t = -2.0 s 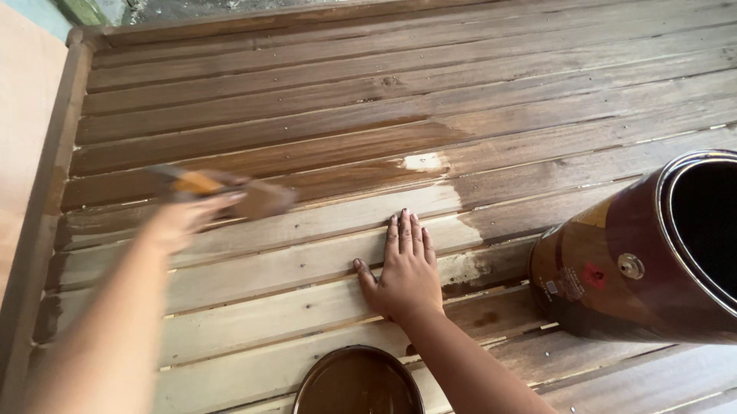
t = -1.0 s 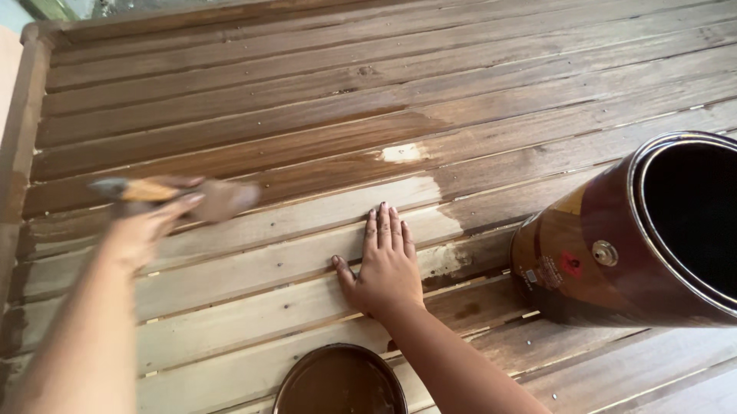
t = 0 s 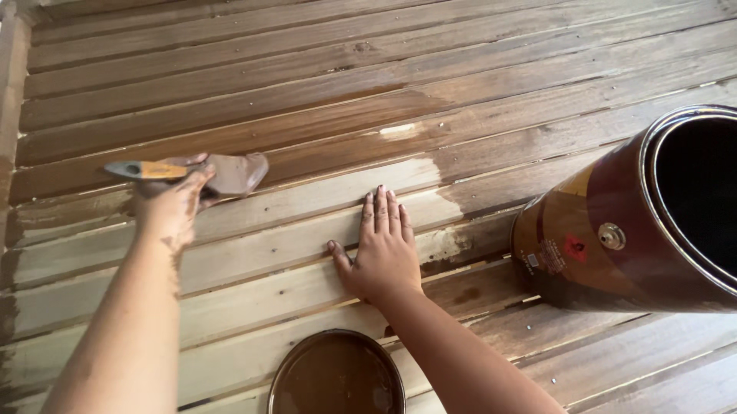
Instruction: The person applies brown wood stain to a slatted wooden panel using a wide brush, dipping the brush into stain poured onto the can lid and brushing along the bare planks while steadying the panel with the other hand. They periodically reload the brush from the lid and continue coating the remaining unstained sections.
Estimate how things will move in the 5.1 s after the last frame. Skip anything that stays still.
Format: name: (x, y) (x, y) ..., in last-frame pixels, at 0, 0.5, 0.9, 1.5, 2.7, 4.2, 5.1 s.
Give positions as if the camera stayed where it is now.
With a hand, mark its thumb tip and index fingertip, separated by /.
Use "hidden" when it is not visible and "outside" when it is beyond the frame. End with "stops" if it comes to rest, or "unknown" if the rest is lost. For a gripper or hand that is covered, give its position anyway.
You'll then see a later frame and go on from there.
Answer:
wide paintbrush with orange and black handle: (193, 173) (399, 114) (184, 164) (400, 104) (476, 118) (45, 202) (176, 180)
left hand: (212, 169)/(202, 161) (410, 106)/(401, 103) (211, 161)/(203, 151) (407, 99)/(400, 96) (484, 115)/(483, 112) (63, 184)/(84, 194) (187, 170)/(184, 170)
right hand: (332, 241)/(375, 191) (340, 247)/(367, 195) (331, 241)/(375, 192) (340, 246)/(367, 194) (334, 245)/(377, 194) (309, 223)/(353, 174) (312, 223)/(356, 173)

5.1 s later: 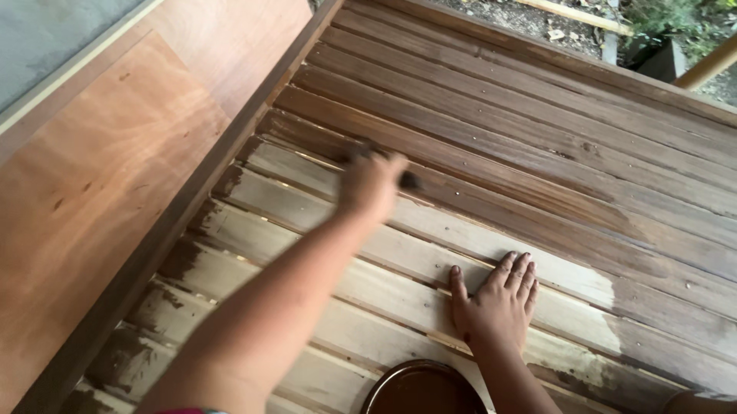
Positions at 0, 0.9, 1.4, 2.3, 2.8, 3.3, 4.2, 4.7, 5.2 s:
wide paintbrush with orange and black handle: (378, 164) (329, 145) (336, 137) (332, 139) (378, 169) (351, 149) (321, 143) (337, 144) (568, 208)
left hand: (393, 163)/(386, 161) (345, 166)/(338, 142) (328, 157)/(333, 157) (331, 151)/(332, 131) (394, 175)/(393, 162) (364, 149)/(365, 139) (321, 153)/(330, 134) (354, 148)/(357, 129) (578, 218)/(578, 206)
right hand: (455, 269)/(520, 253) (455, 270)/(519, 253) (455, 268)/(518, 253) (449, 273)/(515, 259) (446, 271)/(513, 257) (452, 269)/(516, 255) (452, 270)/(517, 255) (450, 273)/(516, 256) (447, 284)/(506, 256)

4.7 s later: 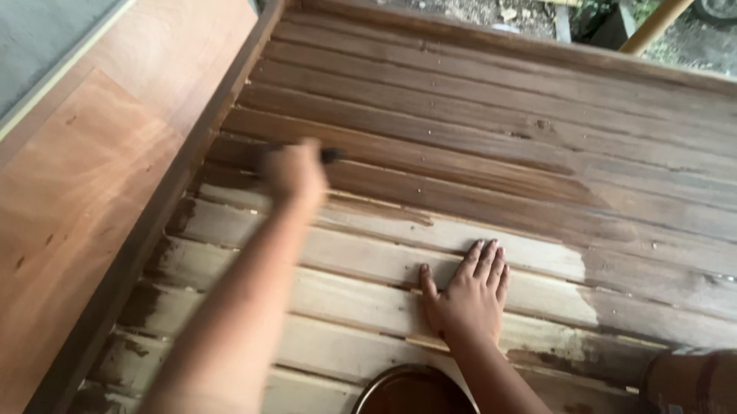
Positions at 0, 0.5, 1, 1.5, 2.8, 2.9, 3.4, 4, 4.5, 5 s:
wide paintbrush with orange and black handle: (294, 156) (529, 185) (208, 100) (430, 176) (297, 167) (373, 182) (574, 222) (240, 245) outside (320, 407)
left hand: (311, 158)/(312, 138) (539, 194)/(538, 181) (222, 111)/(220, 106) (429, 193)/(432, 184) (313, 173)/(320, 166) (385, 195)/(392, 191) (594, 238)/(581, 239) (248, 256)/(260, 235) outside outside/(351, 393)
right hand: (424, 267)/(486, 240) (424, 278)/(477, 241) (422, 268)/(485, 244) (421, 268)/(484, 245) (440, 272)/(492, 242) (438, 281)/(484, 252) (429, 282)/(466, 247) (487, 334)/(515, 295) outside/(554, 383) (496, 405)/(524, 361)

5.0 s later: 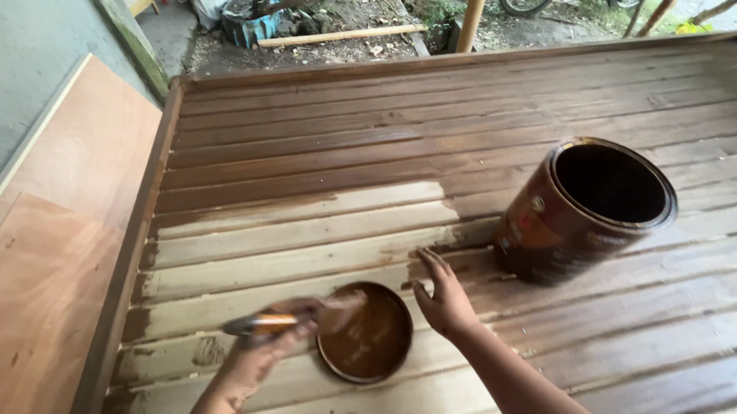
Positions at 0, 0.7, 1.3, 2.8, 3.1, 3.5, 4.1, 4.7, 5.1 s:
wide paintbrush with orange and black handle: (294, 316) (382, 205) (161, 219) (429, 187) (292, 207) (396, 191) (283, 207) (323, 198) (346, 193)
left hand: (305, 329)/(312, 303) (392, 215)/(392, 200) (184, 222)/(179, 211) (439, 183)/(434, 179) (305, 209)/(303, 198) (410, 188)/(406, 182) (297, 206)/(294, 196) (334, 199)/(330, 190) (354, 189)/(351, 186)
right hand: (415, 284)/(420, 249) (386, 242)/(408, 219) (377, 247)/(404, 221) (371, 272)/(407, 223) (358, 270)/(410, 227) (365, 276)/(409, 231) (357, 268)/(410, 226) stops

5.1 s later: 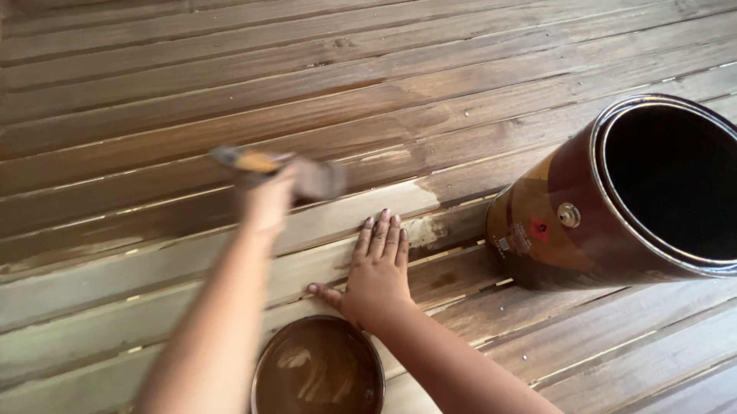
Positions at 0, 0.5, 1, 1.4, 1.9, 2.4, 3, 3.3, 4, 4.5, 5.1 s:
wide paintbrush with orange and black handle: (282, 170) (255, 172) (341, 139) (273, 161) (371, 139) (172, 191) (199, 202) (244, 199) (186, 207) outside (301, 411)
left hand: (294, 164)/(289, 160) (268, 169)/(268, 166) (354, 135)/(349, 131) (293, 156)/(295, 163) (381, 135)/(378, 132) (191, 181)/(182, 173) (218, 206)/(211, 201) (273, 200)/(274, 191) (211, 205)/(207, 195) outside outside
right hand: (311, 288)/(375, 219) (310, 288)/(375, 218) (327, 283)/(376, 220) (313, 288)/(374, 220) (333, 277)/(374, 212) (315, 267)/(380, 206) (302, 243)/(362, 189) (306, 244)/(365, 189) (305, 241)/(364, 187) (303, 243)/(363, 188) (300, 245)/(361, 189)

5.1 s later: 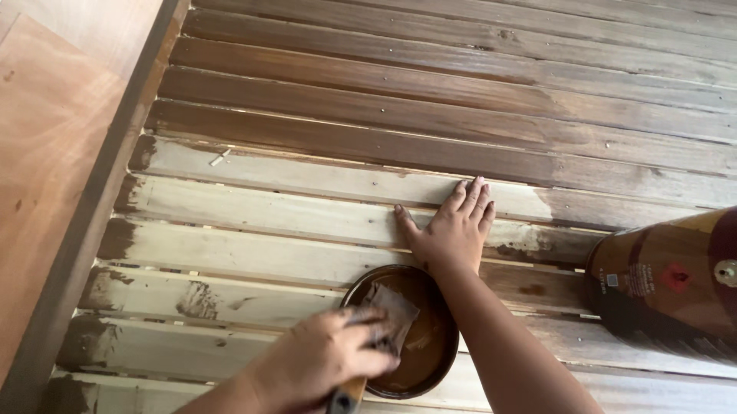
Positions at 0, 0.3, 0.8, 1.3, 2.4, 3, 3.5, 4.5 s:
wide paintbrush with orange and black handle: (371, 348) (324, 353) (306, 289) (254, 287) (195, 122) (201, 136) (225, 138) (138, 88)
round metal can lid: (398, 331) (384, 329) (337, 283) stops
left hand: (368, 370)/(391, 361) (313, 368)/(337, 373) (306, 295)/(332, 286) (268, 297)/(282, 286) (206, 138)/(212, 134) (221, 145)/(225, 135) (239, 141)/(245, 136) (148, 101)/(146, 99)

